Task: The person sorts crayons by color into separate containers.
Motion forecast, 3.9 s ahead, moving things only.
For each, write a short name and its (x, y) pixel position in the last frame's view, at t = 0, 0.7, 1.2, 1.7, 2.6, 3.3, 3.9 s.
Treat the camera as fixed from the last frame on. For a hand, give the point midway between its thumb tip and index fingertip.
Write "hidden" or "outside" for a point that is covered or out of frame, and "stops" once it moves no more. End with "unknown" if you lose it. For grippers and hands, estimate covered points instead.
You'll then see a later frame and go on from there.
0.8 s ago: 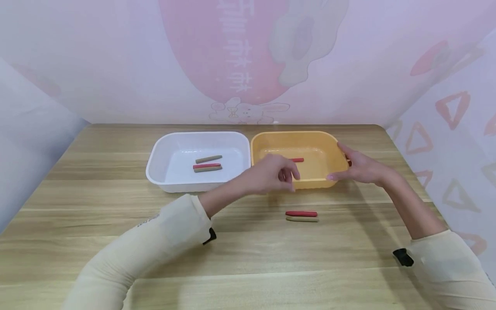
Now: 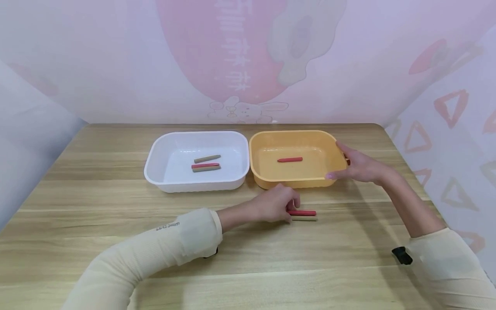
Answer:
red crayon: (301, 213) (301, 212) (301, 211) (301, 212) (302, 206) (305, 182) (296, 159)
left hand: (285, 215) (285, 213) (284, 213) (285, 213) (284, 208) (286, 185) (278, 162)

